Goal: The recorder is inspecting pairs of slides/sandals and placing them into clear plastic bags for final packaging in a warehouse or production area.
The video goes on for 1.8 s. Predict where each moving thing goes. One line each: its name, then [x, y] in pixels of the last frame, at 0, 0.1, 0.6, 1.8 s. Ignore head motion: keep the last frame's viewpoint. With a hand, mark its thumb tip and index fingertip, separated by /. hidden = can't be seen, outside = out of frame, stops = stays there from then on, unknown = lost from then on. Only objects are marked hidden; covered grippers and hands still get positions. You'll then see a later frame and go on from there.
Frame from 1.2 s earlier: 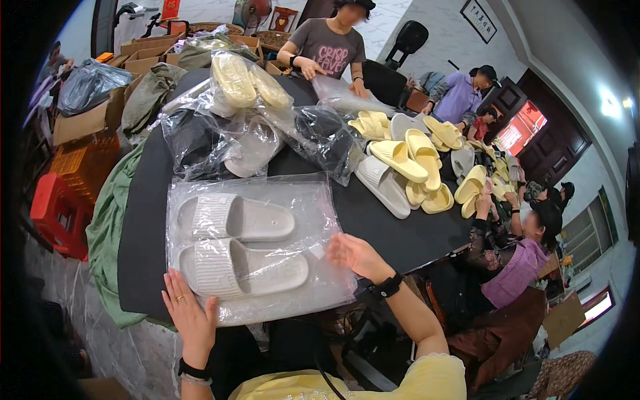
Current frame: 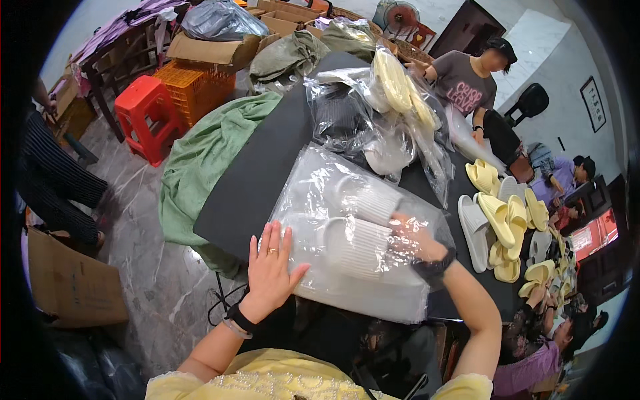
pair of white slides: [368, 230] [409, 242] [489, 235] [424, 247]
left hand: [306, 267]/[286, 229] [305, 265]/[288, 229] [310, 267]/[300, 231] [319, 278]/[306, 241]
right hand: [386, 240]/[384, 229] [428, 250]/[427, 242] [498, 245]/[500, 235] [434, 242]/[437, 243]

